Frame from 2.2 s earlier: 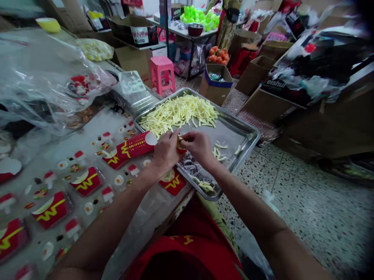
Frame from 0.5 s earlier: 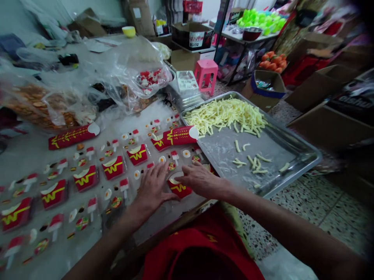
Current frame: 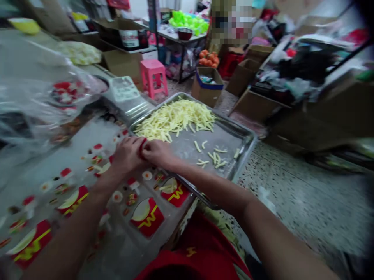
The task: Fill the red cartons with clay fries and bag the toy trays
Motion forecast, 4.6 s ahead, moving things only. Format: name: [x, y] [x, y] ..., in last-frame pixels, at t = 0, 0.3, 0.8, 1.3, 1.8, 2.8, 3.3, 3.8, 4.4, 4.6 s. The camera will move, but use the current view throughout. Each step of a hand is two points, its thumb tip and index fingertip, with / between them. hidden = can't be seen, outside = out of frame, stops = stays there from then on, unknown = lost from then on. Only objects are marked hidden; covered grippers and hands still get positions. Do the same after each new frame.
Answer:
red fry carton: [143, 149] [164, 143] [195, 155] [201, 159] [203, 148] [176, 143] [184, 154] [187, 152] [186, 138] [184, 139]
stack of nested red cartons: [115, 159] [134, 153] [131, 158] stops
left hand: [152, 157]/[147, 140] [163, 158]/[157, 130] [193, 161]/[191, 138] [197, 166]/[200, 147] [203, 153]/[202, 137] [183, 149]/[173, 130] [184, 162]/[179, 148] [187, 157]/[185, 140] [188, 144]/[183, 129] [186, 146]/[181, 132]
right hand: [145, 150]/[148, 153] [166, 145]/[166, 146] [215, 158]/[224, 155] [219, 159]/[219, 158] [206, 148]/[206, 152] [201, 152]/[199, 148] [195, 141]/[197, 145] unknown

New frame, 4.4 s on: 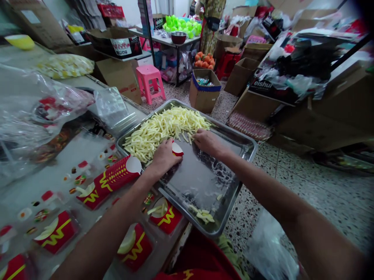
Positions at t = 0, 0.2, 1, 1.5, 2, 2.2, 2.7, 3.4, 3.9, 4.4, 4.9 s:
red fry carton: [177, 151] [175, 152] [186, 158] [165, 170] [72, 264] outside outside outside stops
red fry carton: hidden hidden hidden hidden hidden hidden hidden hidden [133, 165] [125, 156] [139, 151]
stack of nested red cartons: [116, 176] [116, 176] [116, 176] [116, 176] [116, 176] [116, 176] [116, 176] [100, 183] [101, 185] [106, 182] [106, 182]
left hand: [181, 157]/[175, 140] [178, 158]/[173, 143] [186, 166]/[184, 149] [169, 174]/[156, 152] [93, 268]/[41, 237] outside outside/[75, 279] [136, 174]/[133, 155] [140, 175]/[130, 150] [137, 157]/[116, 136] [151, 157]/[131, 138]
right hand: [196, 140]/[193, 140] [195, 146]/[189, 138] [187, 158]/[188, 161] [165, 165]/[166, 164] [80, 266]/[79, 264] outside outside [131, 169]/[134, 171] [140, 164]/[142, 162] [152, 144]/[151, 141] [177, 144]/[172, 141]

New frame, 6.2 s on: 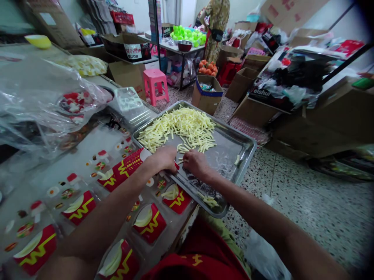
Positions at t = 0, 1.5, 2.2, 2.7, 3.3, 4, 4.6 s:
red fry carton: [175, 166] [178, 153] [180, 147] [182, 154] [191, 160] [89, 235] outside
left hand: [175, 172]/[174, 161] [178, 158]/[181, 147] [186, 157]/[184, 138] [189, 161]/[183, 141] [195, 168]/[189, 150] [104, 241]/[71, 208] outside
right hand: [186, 162]/[184, 160] [180, 152]/[179, 147] [209, 150]/[202, 144] [214, 151]/[203, 148] [200, 153]/[201, 153] [91, 245]/[88, 236] outside

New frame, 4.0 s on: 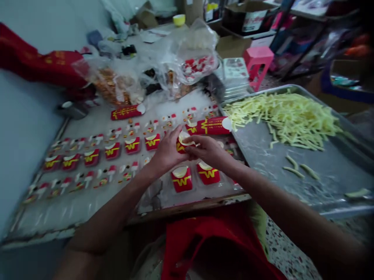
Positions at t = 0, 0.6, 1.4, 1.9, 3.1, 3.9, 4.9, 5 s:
red fry carton: [185, 142] [157, 187] hidden hidden hidden hidden hidden hidden
red fry carton: hidden hidden [221, 121] [260, 130] [278, 159] [277, 154] [266, 150] [267, 147]
stack of nested red cartons: [213, 126] [213, 126] [200, 120] [207, 124] stops
left hand: [189, 152]/[183, 122] [151, 207]/[146, 174] [224, 129]/[225, 115] [261, 140]/[262, 118] [274, 167]/[280, 149] [277, 163]/[280, 142] [267, 157]/[287, 143] [268, 154]/[285, 139]
right hand: [186, 147]/[183, 143] [158, 181]/[159, 183] [226, 122]/[224, 125] [298, 132]/[298, 133] [308, 163]/[306, 162] [302, 141]/[298, 139] [272, 147]/[263, 147] [275, 144]/[271, 145]

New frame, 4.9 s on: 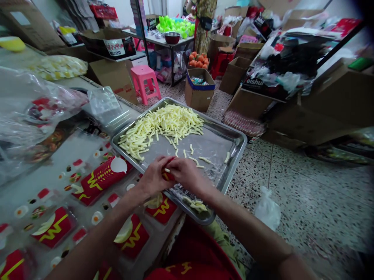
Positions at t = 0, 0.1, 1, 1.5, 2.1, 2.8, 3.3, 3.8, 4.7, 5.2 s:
red fry carton: [168, 174] [167, 171] [169, 157] outside outside hidden hidden hidden hidden hidden
red fry carton: hidden hidden hidden hidden hidden [107, 176] [128, 166] [126, 161] [151, 159] [159, 166]
stack of nested red cartons: [103, 178] [103, 178] [103, 178] [103, 178] [103, 178] [80, 190] [88, 184] [95, 181] stops
left hand: [173, 180]/[178, 159] [172, 176]/[175, 156] [173, 167]/[172, 145] outside outside [107, 186]/[97, 167] [132, 168]/[118, 144] [139, 166]/[120, 146] [158, 164]/[146, 143] [168, 175]/[157, 149]
right hand: [169, 170]/[164, 174] [170, 166]/[170, 167] [171, 159]/[168, 165] outside outside [111, 174]/[115, 176] [126, 158]/[131, 162] [182, 142]/[178, 136] [188, 170]/[191, 155] [189, 171]/[192, 157]

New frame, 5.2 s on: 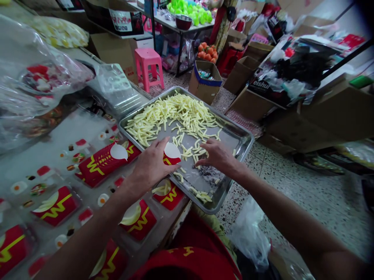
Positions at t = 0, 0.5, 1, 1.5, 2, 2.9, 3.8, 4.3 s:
red fry carton: [171, 155] [171, 154] [174, 154] [176, 149] [178, 144] [188, 142] [168, 153] [171, 148]
left hand: [179, 164]/[170, 137] [177, 165]/[169, 137] [182, 165]/[174, 138] [181, 160]/[176, 137] [184, 153]/[181, 131] [189, 151]/[191, 134] [165, 163]/[174, 146] [173, 155]/[179, 137]
right hand: [197, 162]/[201, 150] [214, 156]/[210, 152] [203, 151]/[195, 149] [194, 141]/[194, 142] [186, 145]/[182, 146] [190, 138]/[186, 132] [180, 160]/[181, 157] [173, 151]/[170, 148]

